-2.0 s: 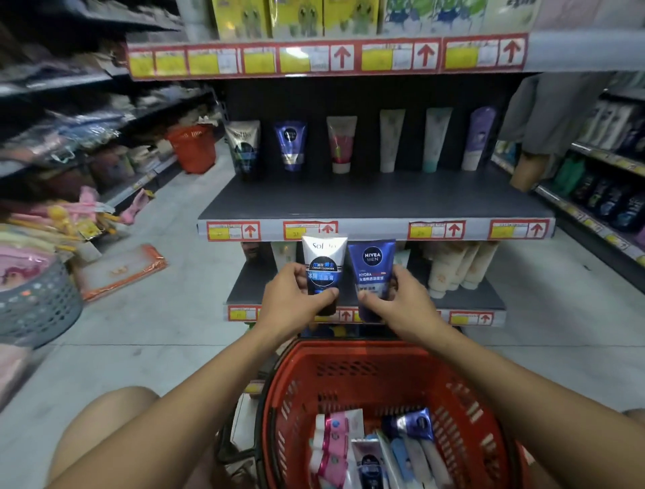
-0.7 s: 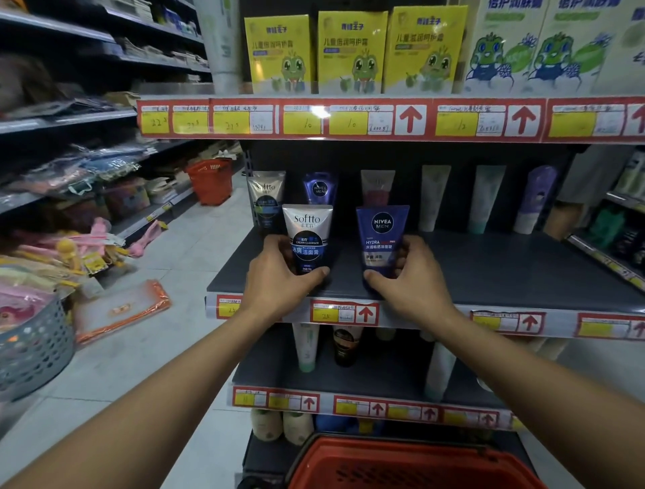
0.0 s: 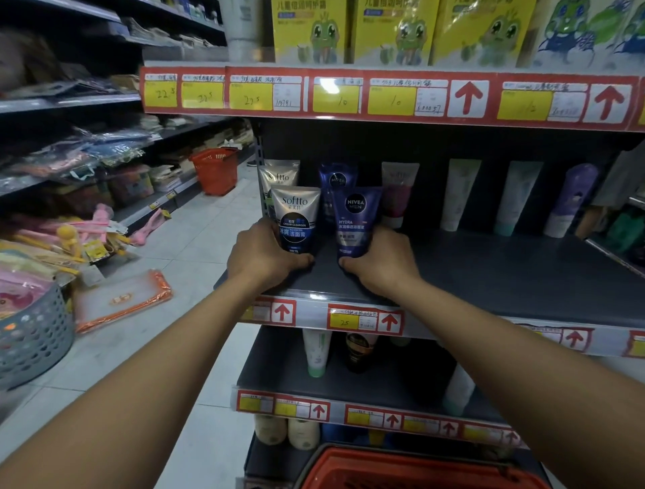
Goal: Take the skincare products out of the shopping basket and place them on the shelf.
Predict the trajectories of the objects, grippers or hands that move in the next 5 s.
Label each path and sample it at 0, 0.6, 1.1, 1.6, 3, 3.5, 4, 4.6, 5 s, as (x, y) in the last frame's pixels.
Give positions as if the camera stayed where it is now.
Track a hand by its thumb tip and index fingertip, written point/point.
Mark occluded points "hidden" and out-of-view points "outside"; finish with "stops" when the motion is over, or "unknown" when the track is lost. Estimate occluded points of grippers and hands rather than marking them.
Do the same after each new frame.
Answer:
silver and black Softto tube: (294, 221) (271, 203) stops
blue Nivea Men tube: (355, 222) (336, 203) stops
left hand: (316, 256)/(280, 228) (290, 236)/(260, 219) (288, 235)/(263, 223) (290, 235)/(262, 219) (298, 277)/(290, 251) (414, 391)/(409, 355) outside/(419, 476) outside outside
right hand: (338, 262)/(359, 240) (320, 242)/(337, 223) (321, 239)/(336, 232) (322, 240)/(337, 233) (381, 302)/(383, 274) (434, 412)/(433, 379) outside/(470, 487) outside outside

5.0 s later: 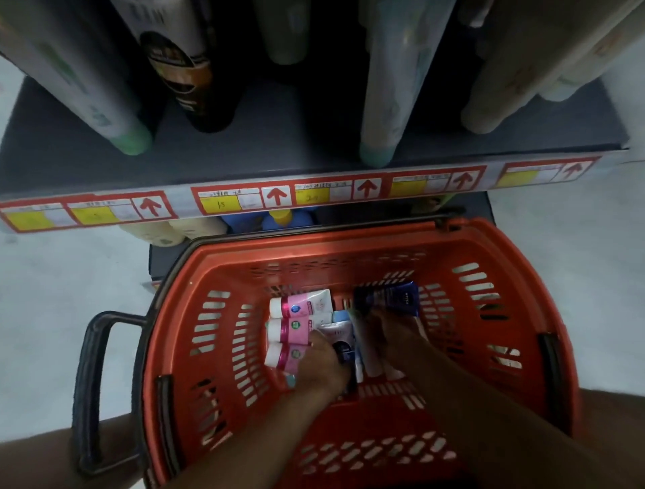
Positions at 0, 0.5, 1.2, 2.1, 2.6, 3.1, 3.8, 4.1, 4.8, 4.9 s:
silver and black Softto tube: (341, 350) (349, 345) (329, 340) (290, 371) (226, 387) (83, 407) hidden hidden hidden hidden
blue Nivea Men tube: (389, 298) (388, 297) (393, 303) (378, 329) (365, 317) (319, 293) (222, 240) hidden hidden hidden
left hand: (350, 352)/(321, 336) (359, 369)/(337, 347) (351, 356)/(321, 344) (328, 362)/(291, 346) (282, 365)/(245, 341) (206, 362)/(178, 322) (118, 360)/outside outside unknown
right hand: (362, 317)/(368, 321) (381, 290)/(383, 317) (376, 304)/(377, 307) (364, 363)/(359, 340) (331, 372)/(360, 314) (289, 366)/(334, 286) (194, 351)/(250, 249) (25, 248)/(84, 13) unknown

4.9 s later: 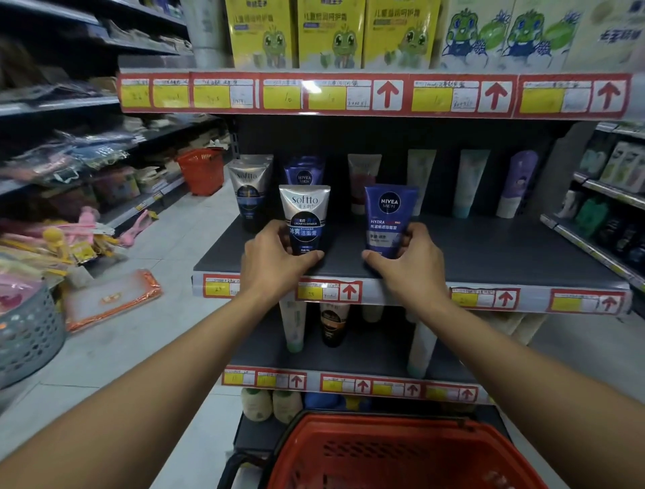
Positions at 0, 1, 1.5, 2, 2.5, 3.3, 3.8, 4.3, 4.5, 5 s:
silver and black Softto tube: (304, 221) (250, 209) (245, 205) (242, 203) stops
blue Nivea Men tube: (387, 221) (318, 207) (305, 201) (299, 202) stops
left hand: (322, 250)/(293, 228) (267, 243)/(238, 218) (270, 230)/(236, 215) (260, 229)/(230, 212) (260, 227)/(229, 211) (258, 225)/(230, 210) (248, 226)/(217, 208) (273, 245)/(264, 218) (307, 256)/(302, 228) (360, 332)/(362, 313)
right hand: (363, 254)/(395, 232) (301, 247)/(328, 219) (292, 238)/(309, 218) (293, 239)/(305, 224) (291, 238)/(305, 224) (291, 238)/(306, 227) (295, 244)/(309, 232) (341, 238)/(341, 228) (367, 246)/(365, 235) (412, 325)/(411, 315)

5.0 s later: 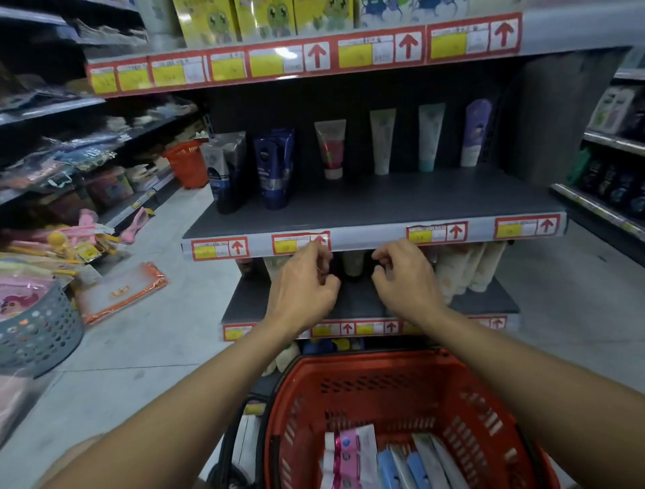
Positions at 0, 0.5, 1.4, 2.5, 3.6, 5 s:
pink and white Softto tube: (348, 482) (348, 482) outside (367, 459) (372, 343) (356, 173)
white and green tube: (450, 464) (450, 464) (442, 453) (420, 446) (415, 335) (408, 165)
left hand: (331, 275)/(331, 259) (363, 380)/(365, 368) outside/(353, 474) outside/(360, 476) (385, 362)/(364, 349) (370, 204)/(341, 191)
right hand: (379, 268)/(377, 259) (412, 370)/(410, 366) (435, 482)/(452, 486) (421, 487)/(432, 468) (401, 357)/(422, 341) (389, 202)/(415, 187)

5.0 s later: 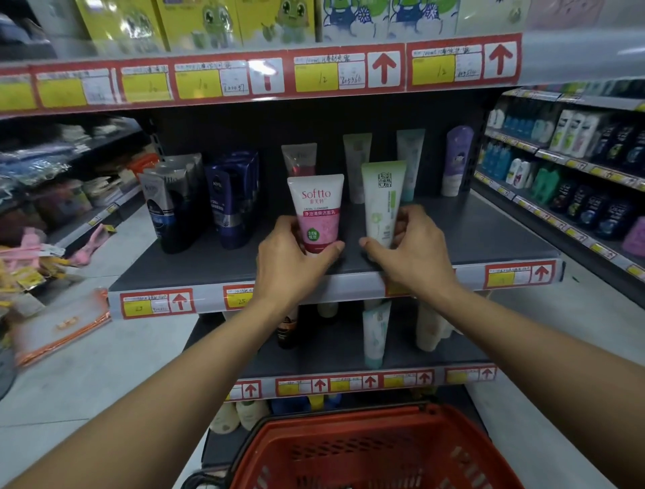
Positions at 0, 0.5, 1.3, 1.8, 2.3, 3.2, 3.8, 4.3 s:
pink and white Softto tube: (317, 214) (312, 201) (305, 176) (305, 177) stops
white and green tube: (382, 204) (377, 193) (359, 169) stops
left hand: (339, 243)/(305, 226) (332, 236)/(300, 218) (322, 207)/(299, 200) (320, 206)/(296, 199) (318, 204)/(296, 199) (316, 216)/(280, 202) (314, 243)/(308, 224) (340, 316)/(337, 292)
right hand: (362, 240)/(391, 220) (360, 238)/(385, 238) (345, 205)/(369, 200) (350, 206)/(367, 207) (351, 205)/(367, 206) (357, 215)/(382, 211) (371, 239)/(384, 237) (387, 318)/(391, 297)

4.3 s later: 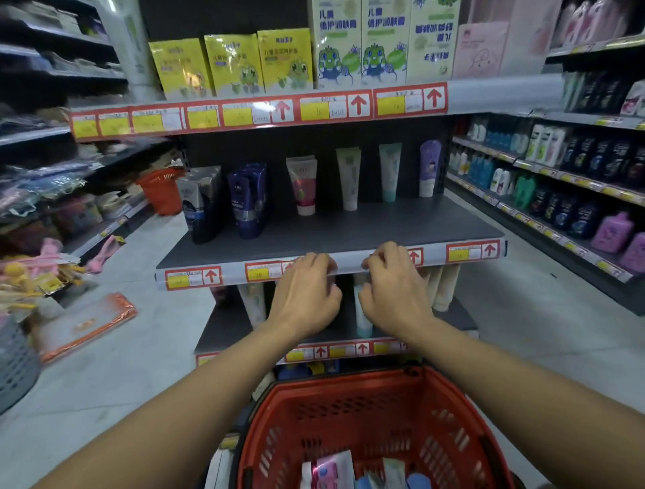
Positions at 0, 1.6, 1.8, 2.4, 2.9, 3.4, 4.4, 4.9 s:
pink and white Softto tube: (333, 484) outside outside outside (330, 452) (324, 381) (324, 208) (317, 201)
white and green tube: (394, 474) (393, 483) (390, 481) (384, 480) (371, 448) (362, 381) (370, 204) (363, 195)
left hand: (334, 285)/(333, 268) outside/(319, 476) outside/(321, 482) outside (338, 484)/(323, 474) (337, 408)/(316, 391) (336, 236)/(307, 219) (333, 232)/(305, 220)
right hand: (370, 287)/(373, 272) outside (386, 488)/outside outside/(396, 486) (371, 483)/(389, 468) (363, 414)/(373, 391) (358, 235)/(376, 219) (355, 229)/(374, 211)

